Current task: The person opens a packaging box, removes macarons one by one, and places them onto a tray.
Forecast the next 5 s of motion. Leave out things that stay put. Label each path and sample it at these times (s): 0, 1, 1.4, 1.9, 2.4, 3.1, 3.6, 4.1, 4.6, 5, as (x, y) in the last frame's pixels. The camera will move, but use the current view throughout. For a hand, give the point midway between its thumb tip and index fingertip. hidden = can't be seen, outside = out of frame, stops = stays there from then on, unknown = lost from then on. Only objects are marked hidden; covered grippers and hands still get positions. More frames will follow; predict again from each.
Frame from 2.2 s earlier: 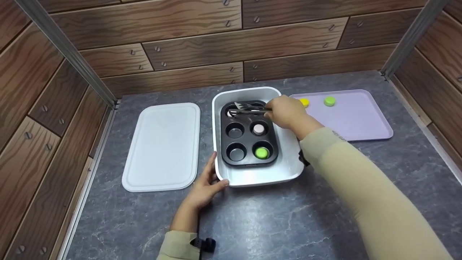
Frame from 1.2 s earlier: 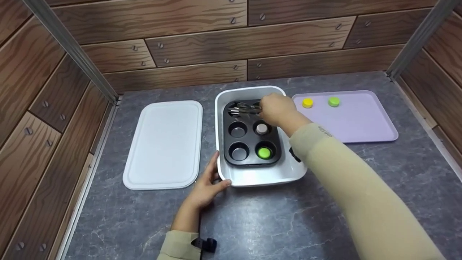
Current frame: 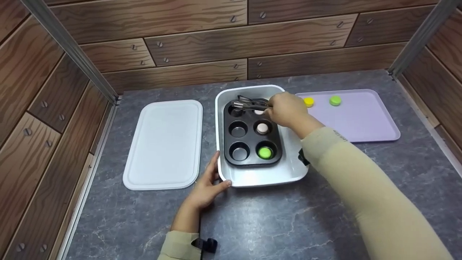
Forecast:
metal tongs: (256, 105) (303, 84) (332, 79) (354, 83) (369, 88) (377, 96) (379, 100) (379, 103) (377, 104) (370, 94)
pale pink macaron: (239, 104) (284, 77) (313, 71) (334, 73) (349, 79) (359, 87) (363, 93) (361, 97) (360, 99) (358, 101)
right hand: (275, 116) (320, 96) (349, 93) (369, 97) (384, 101) (394, 109) (396, 114) (394, 117) (394, 120) (388, 108)

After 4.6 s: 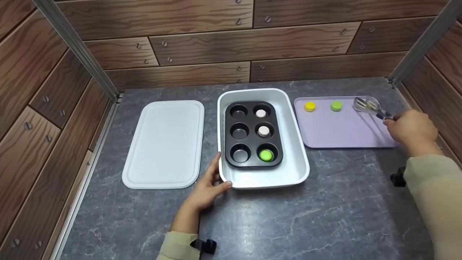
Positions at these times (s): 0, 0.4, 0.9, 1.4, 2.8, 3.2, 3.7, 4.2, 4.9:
metal tongs: (378, 110) (371, 101) (346, 98) (325, 118) (297, 151) (293, 151) stops
right hand: (393, 127) (388, 114) (360, 112) (343, 129) (316, 158) (314, 158) stops

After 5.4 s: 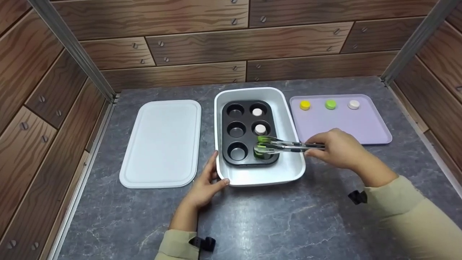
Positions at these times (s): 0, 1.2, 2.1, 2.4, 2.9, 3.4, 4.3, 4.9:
metal tongs: (290, 147) (311, 119) (334, 116) (337, 119) (337, 125) (336, 128) (332, 124) (312, 121)
green macaron: (261, 145) (279, 114) (304, 110) (310, 113) (312, 119) (311, 124) (310, 129) (310, 129)
right hand: (309, 155) (332, 128) (354, 126) (357, 130) (355, 135) (354, 138) (349, 135) (330, 131)

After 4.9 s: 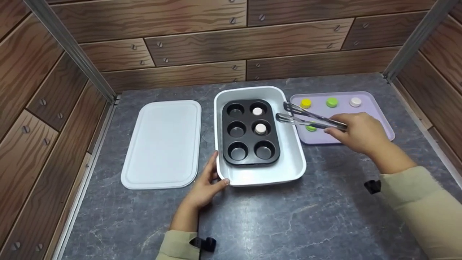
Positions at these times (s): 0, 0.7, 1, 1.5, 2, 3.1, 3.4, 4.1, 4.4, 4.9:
metal tongs: (313, 120) (291, 125) (287, 127) (285, 127) (282, 127) (280, 128) (282, 129) (289, 125) (299, 118) (315, 117)
pale pink macaron: (261, 129) (261, 129) (261, 129) (261, 129) (261, 128) (260, 127) (261, 127) (265, 122) (273, 113) (289, 109)
right hand: (331, 130) (310, 134) (307, 135) (305, 136) (302, 137) (301, 138) (302, 138) (308, 135) (317, 130) (333, 129)

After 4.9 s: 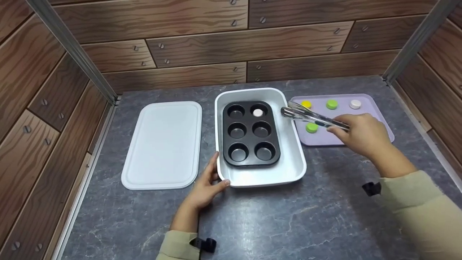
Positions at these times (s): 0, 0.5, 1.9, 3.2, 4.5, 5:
metal tongs: (315, 118) (329, 119) (364, 132) (363, 135) (350, 117) (319, 104)
pale pink macaron: (289, 110) (302, 109) (338, 120) (339, 126) stops
right hand: (334, 130) (347, 130) (381, 144) (379, 147) (366, 128) (336, 117)

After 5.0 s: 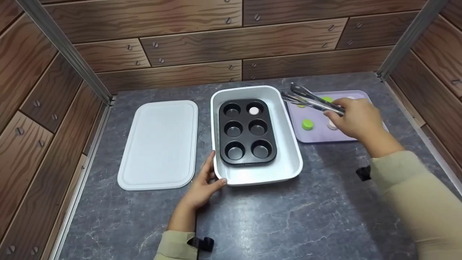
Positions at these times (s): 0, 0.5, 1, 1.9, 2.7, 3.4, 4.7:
metal tongs: (314, 101) (294, 98) (281, 104) (267, 109) (269, 109) (272, 110) (306, 109)
pale pink macaron: (253, 110) (253, 110) (253, 110) (253, 110) (254, 108) (255, 108) (284, 102)
right hand: (332, 113) (312, 110) (300, 114) (288, 118) (288, 119) (293, 122) (324, 123)

